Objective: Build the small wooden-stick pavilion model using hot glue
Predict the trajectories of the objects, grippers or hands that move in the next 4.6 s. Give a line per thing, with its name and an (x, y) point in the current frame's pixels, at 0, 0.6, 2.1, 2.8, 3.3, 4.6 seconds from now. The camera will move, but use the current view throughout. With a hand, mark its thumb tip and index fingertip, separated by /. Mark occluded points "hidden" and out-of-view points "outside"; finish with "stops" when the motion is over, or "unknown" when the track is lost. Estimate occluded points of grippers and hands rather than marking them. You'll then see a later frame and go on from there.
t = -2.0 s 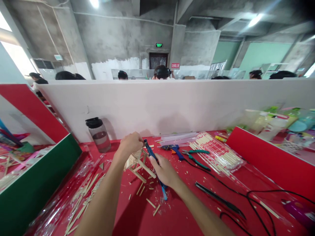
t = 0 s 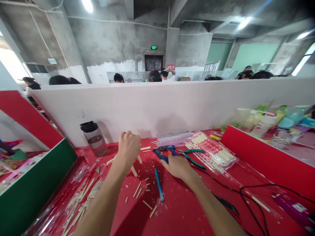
wooden-stick pavilion model: (135, 165) (120, 157) (117, 157) stops
dark blue cutter pliers: (162, 157) (165, 168) (156, 168) stops
left hand: (122, 142)/(123, 144) (128, 148)/(128, 150) (127, 147)/(126, 151) (127, 147)/(126, 152) stops
right hand: (148, 158)/(155, 158) (147, 167)/(154, 157) (135, 181)/(131, 184) (128, 188)/(128, 185) (129, 183)/(126, 183) (136, 151)/(135, 151)

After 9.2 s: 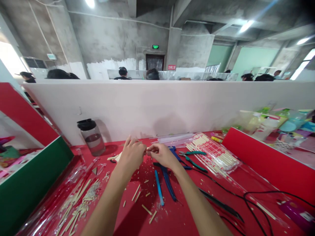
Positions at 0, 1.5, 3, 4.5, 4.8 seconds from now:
short wooden stick piece: (148, 149) (147, 149) (149, 150) (151, 156) (150, 156)
left hand: (129, 149)/(130, 153) (125, 149)/(128, 153) (130, 149)/(131, 153) (134, 149)/(137, 156) (133, 150)/(136, 155)
right hand: (134, 151)/(133, 151) (134, 152)/(133, 153) (135, 152)/(135, 151) (137, 157)/(137, 159) (137, 159)/(136, 160)

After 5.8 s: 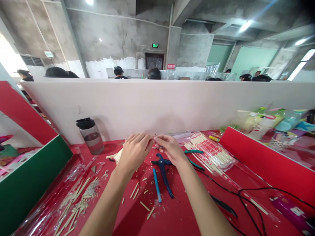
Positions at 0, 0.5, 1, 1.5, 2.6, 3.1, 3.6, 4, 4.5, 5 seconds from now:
blue hot glue gun: (171, 149) (171, 149) (171, 149) (171, 149) (171, 147) (179, 145) (174, 167) (176, 172) (175, 174) (175, 174)
short wooden stick piece: (153, 138) (158, 151) (148, 171) (147, 174) (148, 175) stops
left hand: (137, 139)/(138, 139) (145, 151)/(143, 157) (138, 172)/(137, 181) (135, 174)/(135, 182) (136, 176)/(135, 185) (134, 175)/(135, 183) (128, 182)/(130, 184) stops
right hand: (141, 137)/(140, 139) (144, 150)/(144, 151) (135, 170)/(132, 170) (132, 173)/(132, 172) (160, 152)/(158, 149) (160, 153)/(159, 147) (156, 169)/(153, 170) (157, 173)/(155, 179) (156, 175)/(153, 179) (155, 176)/(151, 179)

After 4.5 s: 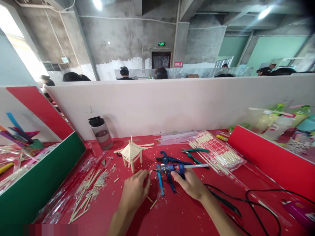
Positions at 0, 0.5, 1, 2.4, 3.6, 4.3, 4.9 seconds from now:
left hand: (133, 175)/(134, 179) (134, 175)/(135, 179) (134, 175)/(135, 179) (139, 170)/(140, 176) (138, 170)/(138, 176) (141, 171)/(139, 180) (141, 171)/(142, 179)
right hand: (158, 170)/(155, 174) (157, 171)/(153, 174) (158, 170)/(154, 173) (160, 168)/(164, 179) (161, 169)/(160, 175) (163, 167)/(164, 177) (164, 168)/(164, 177)

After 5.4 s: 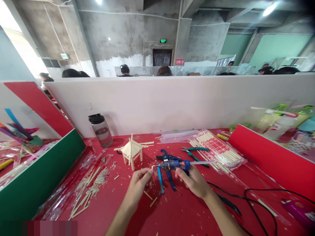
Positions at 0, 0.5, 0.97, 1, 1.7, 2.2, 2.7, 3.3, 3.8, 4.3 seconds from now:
blue hot glue gun: (179, 165) (179, 165) (179, 165) (179, 165) (180, 165) (181, 164) (183, 164) (191, 155) (191, 150) (172, 145)
left hand: (140, 168)/(142, 176) (139, 168)/(142, 176) (139, 168)/(141, 176) (139, 168)/(140, 176) (140, 167)/(141, 176) (140, 169)/(139, 179) (142, 172)/(138, 183) (141, 170)/(137, 181) stops
right hand: (163, 166)/(164, 176) (162, 166)/(168, 176) (162, 166)/(167, 176) (162, 166)/(167, 176) (163, 166)/(163, 175) (165, 165)/(165, 175) (167, 162)/(166, 174) (180, 154)/(169, 160) (169, 157)/(170, 156) (158, 148)/(160, 145)

